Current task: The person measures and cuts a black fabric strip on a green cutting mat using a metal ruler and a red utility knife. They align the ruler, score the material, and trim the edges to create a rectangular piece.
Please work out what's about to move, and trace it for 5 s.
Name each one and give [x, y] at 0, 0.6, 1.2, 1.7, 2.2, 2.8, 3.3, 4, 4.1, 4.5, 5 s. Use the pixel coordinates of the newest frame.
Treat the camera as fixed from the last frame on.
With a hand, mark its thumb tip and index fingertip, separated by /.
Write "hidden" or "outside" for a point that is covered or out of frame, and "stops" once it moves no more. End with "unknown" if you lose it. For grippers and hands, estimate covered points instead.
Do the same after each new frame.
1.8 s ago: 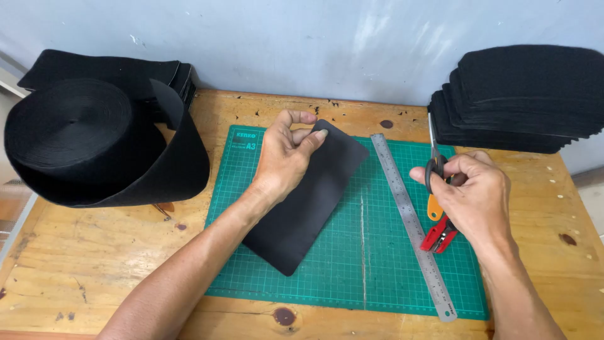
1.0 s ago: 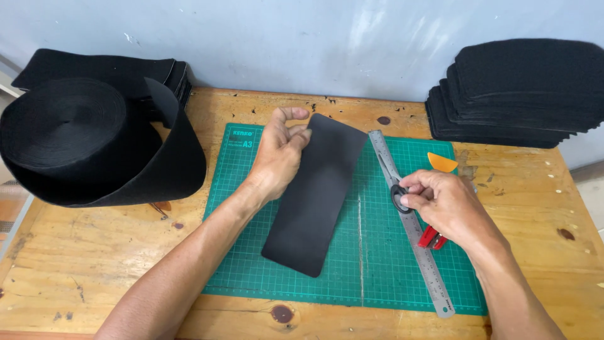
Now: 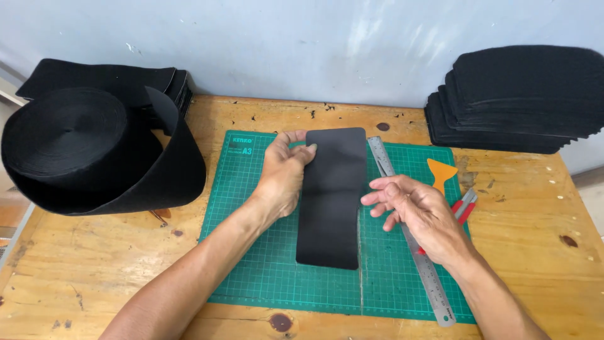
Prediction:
black rectangular fabric piece: [332, 198] [351, 168] [370, 159] [356, 144] [377, 158] [390, 161] [544, 118] [586, 57] [580, 59] [463, 81] [463, 81]
black-handled scissors: [383, 173] [383, 173] [383, 173] [383, 173] [383, 173] [383, 173] [383, 173] [383, 173] [383, 173] [383, 173] [419, 191]
metal ruler: [411, 236] [411, 236] [411, 236] [411, 236] [411, 236] [411, 236] [411, 236] [411, 236] [411, 236] [411, 236] [431, 225]
orange plastic scraper: [440, 179] [440, 179] [440, 179] [440, 179] [440, 179] [440, 179] [440, 179] [440, 179] [440, 179] [440, 179] [470, 189]
red utility knife: [460, 212] [460, 212] [460, 212] [460, 212] [460, 212] [460, 212] [460, 212] [460, 212] [460, 212] [460, 212] [487, 207]
left hand: [310, 147]/[307, 137] [316, 126]/[325, 127] [331, 181]/[331, 169] [317, 160]/[324, 147] [326, 149]/[323, 116] [324, 137]/[299, 142] [405, 114]/[398, 114] [499, 58]/[467, 61] [493, 49]/[458, 60] [376, 109]/[364, 108] [218, 159]/[189, 131]
right hand: [388, 186]/[369, 187] [388, 188]/[379, 165] [449, 156]/[472, 131] [416, 164]/[433, 144] [403, 172]/[414, 170] [454, 150]/[461, 147] [556, 133]/[596, 126] outside outside [422, 219]/[427, 197] [421, 221]/[412, 201]

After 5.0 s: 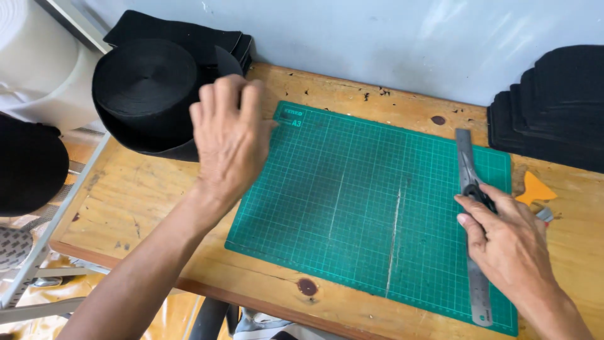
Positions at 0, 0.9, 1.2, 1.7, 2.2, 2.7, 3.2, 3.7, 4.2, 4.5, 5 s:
metal ruler: [473, 227] [482, 216] stops
red utility knife: [542, 217] [528, 230] stops
roll of black fabric strip: [156, 94] [158, 101] [155, 103] [149, 121] [158, 114] [164, 110] [179, 109] [213, 125] [221, 134] [222, 130] [231, 133]
left hand: [275, 125]/[256, 92] [300, 206]/[287, 174] [229, 111]/[222, 118] [237, 238]/[242, 212] [236, 175]/[242, 179] [265, 211]/[252, 186] [398, 260]/[412, 220] [394, 259]/[416, 220] [399, 256]/[422, 219] [404, 253]/[428, 215] [405, 251]/[431, 215]
right hand: [464, 220]/[457, 198] [346, 192]/[338, 190] [393, 227]/[385, 221] [448, 248]/[438, 239] [453, 249]/[446, 242] [471, 252]/[466, 246] [465, 251]/[465, 243] [505, 245]/[499, 235] [478, 241]/[479, 237] [487, 241]/[486, 247] [487, 257]/[481, 233]

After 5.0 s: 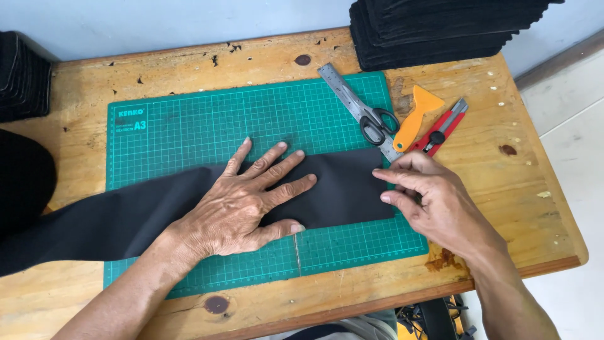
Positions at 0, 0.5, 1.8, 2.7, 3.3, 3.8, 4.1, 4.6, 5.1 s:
roll of black fabric strip: [19, 181] [30, 178] [54, 174] [60, 176] [62, 171] [53, 178] [54, 179] [31, 181] outside
left hand: [299, 227]/[315, 177] [354, 222]/[364, 164] [353, 220]/[367, 165] [354, 219]/[367, 166] [354, 219]/[368, 165] [353, 220]/[367, 166] [353, 220]/[366, 167] [341, 223]/[357, 170] [315, 220]/[330, 174]
right hand: [384, 195]/[373, 173] [386, 199]/[373, 171] [384, 202]/[373, 168] [389, 197]/[376, 166] [389, 189]/[383, 156] [381, 201]/[373, 169] stops

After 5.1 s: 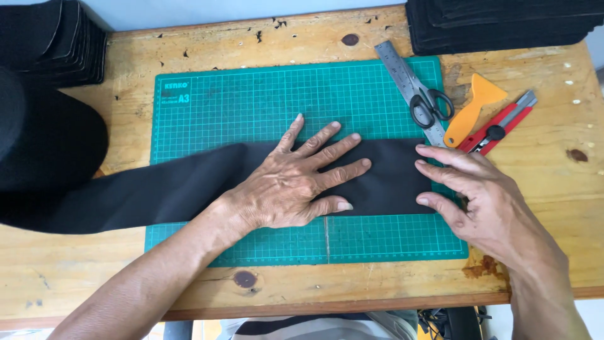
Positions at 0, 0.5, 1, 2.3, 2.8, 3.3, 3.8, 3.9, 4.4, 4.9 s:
roll of black fabric strip: [40, 134] [40, 132] [73, 142] [92, 138] [93, 139] [73, 141] outside outside [4, 129] [57, 133]
left hand: [347, 208]/[368, 163] [317, 211]/[334, 164] [321, 211]/[336, 165] [397, 208]/[422, 167] [395, 208]/[422, 168] [383, 209]/[407, 168] [278, 206]/[289, 159] stops
right hand: [421, 198]/[415, 166] [419, 197]/[414, 166] [419, 199]/[415, 164] [423, 196]/[416, 147] [423, 204]/[416, 149] [424, 205]/[414, 160] [426, 208]/[412, 162] [426, 208]/[411, 161] [427, 209]/[413, 162] [424, 205]/[412, 164]

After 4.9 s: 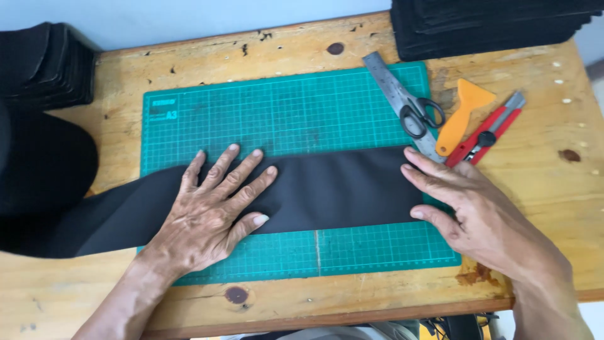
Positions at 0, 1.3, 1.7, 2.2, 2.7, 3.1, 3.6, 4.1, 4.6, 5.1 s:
roll of black fabric strip: [36, 161] [67, 163] [72, 162] [58, 163] [8, 157] outside outside [5, 154] outside outside
left hand: [263, 219]/[273, 171] [400, 218]/[382, 190] [395, 209]/[391, 174] [395, 206]/[408, 158] [337, 208]/[346, 160] [260, 214]/[267, 168] [241, 225]/[248, 176] [238, 231]/[249, 183] [227, 234]/[239, 189] [230, 233]/[237, 187]
right hand: [414, 213]/[401, 171] [413, 211]/[400, 169] [416, 212]/[423, 140] [413, 212]/[399, 160] [414, 213]/[399, 167] stops

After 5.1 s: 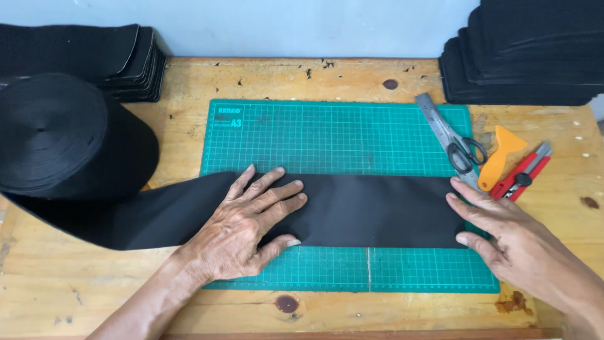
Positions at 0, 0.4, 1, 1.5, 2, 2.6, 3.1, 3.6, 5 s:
black-handled scissors: [458, 143] [458, 143] [458, 143] [452, 145] [412, 137] stops
metal ruler: [468, 177] [468, 177] [476, 183] [485, 188] [497, 175] [316, 207] [318, 209] [294, 206] [291, 206]
red utility knife: [522, 175] [511, 185] [516, 178] stops
roll of black fabric strip: [68, 140] [82, 142] [56, 141] stops
left hand: [295, 241]/[304, 198] [293, 239]/[298, 200] [292, 240]/[297, 200] [292, 239]/[297, 199] [287, 231]/[298, 198] [284, 233]/[294, 201] [292, 237]/[311, 201] [294, 232]/[283, 207] [291, 225]/[292, 172]
right hand: [462, 238]/[445, 197] [524, 166]/[518, 164] [502, 240]/[517, 232] [520, 239]/[519, 220] [520, 246]/[528, 230] [328, 266]/[340, 244] [338, 234]/[332, 203] [365, 236]/[359, 206] [367, 235]/[358, 206]

